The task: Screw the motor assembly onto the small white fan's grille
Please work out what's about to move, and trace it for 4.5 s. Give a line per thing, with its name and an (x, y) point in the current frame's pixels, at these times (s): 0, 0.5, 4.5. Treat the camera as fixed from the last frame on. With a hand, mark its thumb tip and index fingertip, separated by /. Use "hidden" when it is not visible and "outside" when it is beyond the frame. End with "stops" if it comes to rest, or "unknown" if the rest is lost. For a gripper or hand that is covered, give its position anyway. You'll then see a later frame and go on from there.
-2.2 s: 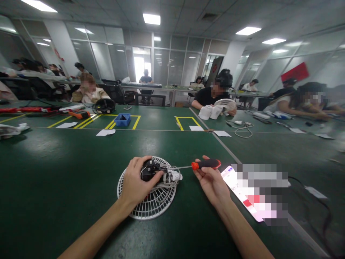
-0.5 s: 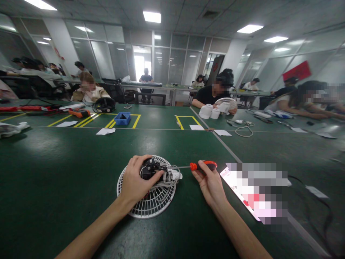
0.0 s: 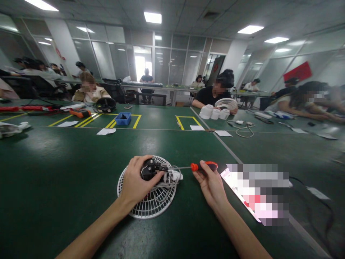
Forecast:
white fan grille with black motor assembly: (148, 186) (148, 186) (26, 190)
red and black screwdriver: (197, 167) (204, 180) (192, 166)
left hand: (160, 170)/(152, 158) (158, 171)/(154, 158) (113, 170)/(114, 170)
right hand: (199, 160)/(205, 164) (197, 163)/(199, 164) (188, 174)/(183, 169)

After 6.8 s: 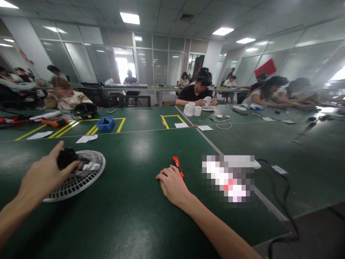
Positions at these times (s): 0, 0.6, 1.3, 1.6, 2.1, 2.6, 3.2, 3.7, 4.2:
white fan grille with black motor assembly: (73, 173) (133, 157) (148, 160) (145, 159) stops
red and black screwdriver: (179, 170) (179, 170) (179, 170) (179, 170) (179, 170) (179, 170) (176, 164) (180, 174) (173, 171)
left hand: (76, 155)/(58, 143) (136, 149)/(126, 132) (144, 170)/(145, 158) (149, 180)/(152, 172) (150, 181)/(153, 179) (151, 182)/(152, 182) (149, 181)/(151, 181) (145, 181)/(147, 183) (140, 176)/(143, 179)
right hand: (160, 181)/(156, 181) (159, 182)/(156, 182) (160, 182)/(155, 178) (160, 183)/(159, 178) (158, 185)/(156, 180) (157, 184)/(155, 180) (172, 166)/(172, 167) (176, 168)/(177, 163) (175, 163)/(178, 153)

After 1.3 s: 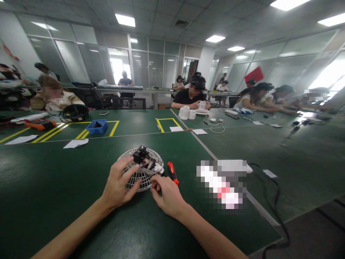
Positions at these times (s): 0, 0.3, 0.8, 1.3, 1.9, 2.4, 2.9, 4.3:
red and black screwdriver: (174, 176) (174, 176) (174, 176) (174, 176) (170, 170) (175, 181) (167, 178) (170, 171)
left hand: (137, 178)/(138, 166) (142, 188)/(146, 181) (143, 189)/(147, 187) (144, 190)/(146, 191) (142, 189)/(144, 189) (138, 190)/(140, 192) (132, 185)/(135, 187) (133, 186)/(135, 187)
right hand: (154, 190)/(149, 186) (153, 191)/(152, 186) (151, 193)/(150, 188) (150, 192)/(149, 188) (166, 173)/(166, 174) (170, 174)/(172, 168) (170, 169)/(173, 159) (176, 168)/(182, 165)

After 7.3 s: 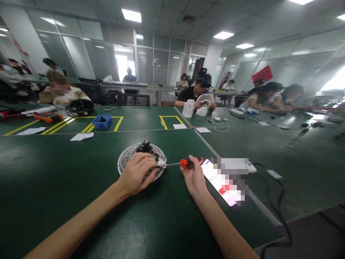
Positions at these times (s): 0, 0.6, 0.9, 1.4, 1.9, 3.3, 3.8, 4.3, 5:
white fan grille with black motor assembly: (142, 160) (142, 161) (142, 161) (144, 162) (137, 177) (130, 186) stops
red and black screwdriver: (186, 163) (187, 164) (187, 163) (189, 161) (185, 162) (180, 164) stops
left hand: (154, 169)/(158, 166) (156, 166)/(160, 165) (156, 166)/(160, 164) (147, 154)/(137, 134) (137, 165)/(132, 155) (136, 169)/(132, 160) stops
right hand: (187, 154)/(190, 158) (189, 152)/(190, 160) (195, 152)/(188, 159) (193, 155)/(193, 162) (189, 155)/(189, 163) (183, 157)/(185, 164) (181, 155)/(183, 164) (182, 158)/(184, 162) (182, 162)/(186, 161)

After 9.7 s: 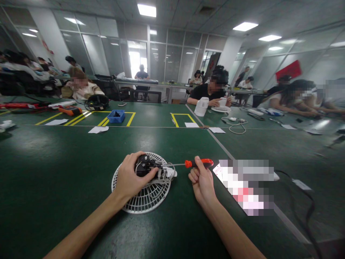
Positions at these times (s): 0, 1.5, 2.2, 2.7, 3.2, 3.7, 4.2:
right hand: (195, 156)/(201, 169) (194, 156)/(195, 162) (197, 156)/(194, 161) (194, 156)/(197, 163) (194, 156)/(197, 164) (199, 161)/(198, 160) (197, 155)/(197, 165)

